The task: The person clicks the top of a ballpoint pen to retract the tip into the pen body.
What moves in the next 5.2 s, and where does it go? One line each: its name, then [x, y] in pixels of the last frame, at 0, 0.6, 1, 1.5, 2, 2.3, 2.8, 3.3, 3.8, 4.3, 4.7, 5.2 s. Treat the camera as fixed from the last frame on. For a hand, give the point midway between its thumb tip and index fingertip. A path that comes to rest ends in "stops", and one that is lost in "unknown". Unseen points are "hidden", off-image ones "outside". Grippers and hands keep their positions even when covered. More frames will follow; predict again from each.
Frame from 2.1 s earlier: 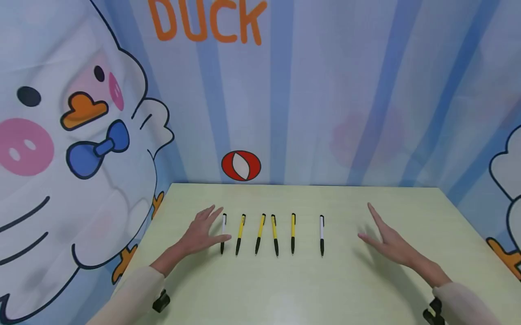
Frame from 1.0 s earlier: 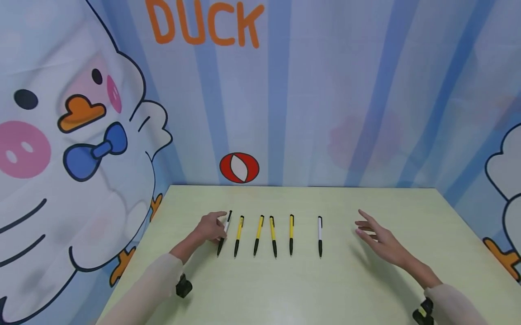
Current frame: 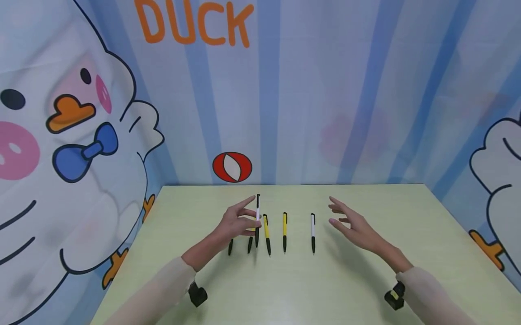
white ballpoint pen: [258, 220] [277, 220] [280, 225] [279, 222] [283, 221] [277, 220] [257, 221] [230, 227] [210, 230] stops
left hand: [257, 206] [275, 206] [279, 209] [278, 207] [281, 208] [277, 207] [259, 207] [233, 214] [215, 220] [213, 224] [220, 216] [237, 221]
right hand: [323, 205] [285, 207] [280, 213] [278, 212] [282, 211] [286, 212] [307, 212] [330, 215] [344, 220] stops

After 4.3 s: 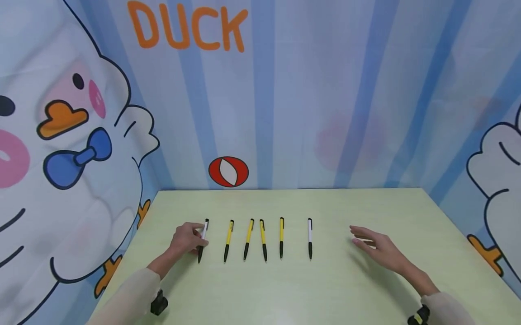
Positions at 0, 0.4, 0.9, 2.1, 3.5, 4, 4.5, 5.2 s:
yellow ballpoint pen: [229, 240] [229, 240] [225, 242] [254, 236] [286, 244] [284, 239] [258, 234] [234, 232]
left hand: [209, 229] [216, 221] [234, 226] [260, 219] [284, 224] [284, 222] [261, 218] [238, 219]
right hand: [344, 228] [344, 227] [341, 229] [314, 221] [281, 226] [283, 221] [298, 220] [318, 220]

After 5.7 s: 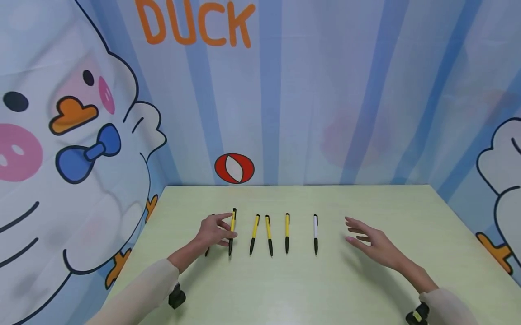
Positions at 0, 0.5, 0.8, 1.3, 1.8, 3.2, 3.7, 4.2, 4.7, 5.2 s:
yellow ballpoint pen: [254, 234] [254, 234] [254, 234] [254, 234] [254, 234] [256, 233] [272, 236] [286, 232] [286, 234] [284, 229]
left hand: [236, 219] [235, 222] [233, 224] [234, 221] [248, 219] [258, 222] [273, 225] [286, 219] [286, 222] [284, 217]
right hand: [339, 223] [339, 222] [339, 222] [340, 223] [337, 226] [333, 225] [314, 220] [289, 217] [285, 221] [281, 218]

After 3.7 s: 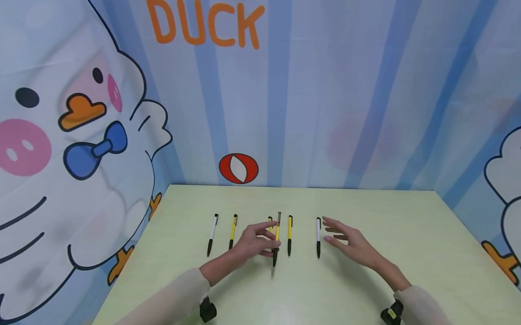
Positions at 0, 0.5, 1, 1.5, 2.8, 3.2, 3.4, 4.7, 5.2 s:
yellow ballpoint pen: [277, 239] [291, 236] [291, 237] [288, 232] [250, 227] [251, 229] [254, 230] [251, 244] [251, 244]
left hand: [276, 227] [289, 221] [290, 224] [288, 219] [253, 217] [254, 218] [256, 219] [268, 222] [274, 224]
right hand: [318, 223] [292, 219] [288, 224] [285, 220] [315, 219] [324, 223] [328, 224] [336, 228] [334, 229]

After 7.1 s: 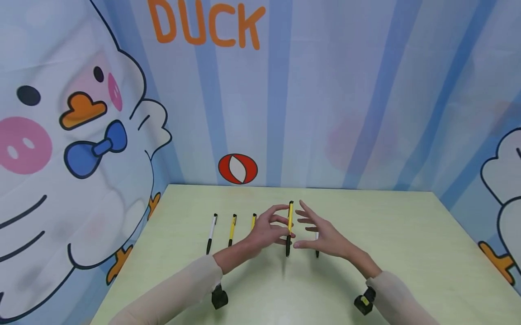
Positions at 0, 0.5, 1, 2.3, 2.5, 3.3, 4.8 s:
yellow ballpoint pen: [290, 228] [291, 231] [291, 231] [287, 228] [279, 228] [272, 230] [272, 235]
left hand: [288, 214] [289, 216] [289, 217] [286, 216] [280, 215] [272, 220] [284, 222]
right hand: [293, 217] [288, 218] [288, 220] [293, 217] [300, 216] [315, 222] [321, 229]

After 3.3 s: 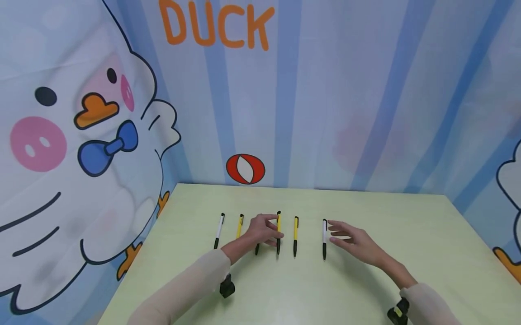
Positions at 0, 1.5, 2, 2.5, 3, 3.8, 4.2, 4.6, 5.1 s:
left hand: [279, 221] [290, 223] [297, 228] [296, 225] [293, 221] [295, 224] stops
right hand: [322, 225] [328, 232] [327, 230] [326, 230] [320, 227] [301, 225] [298, 227] stops

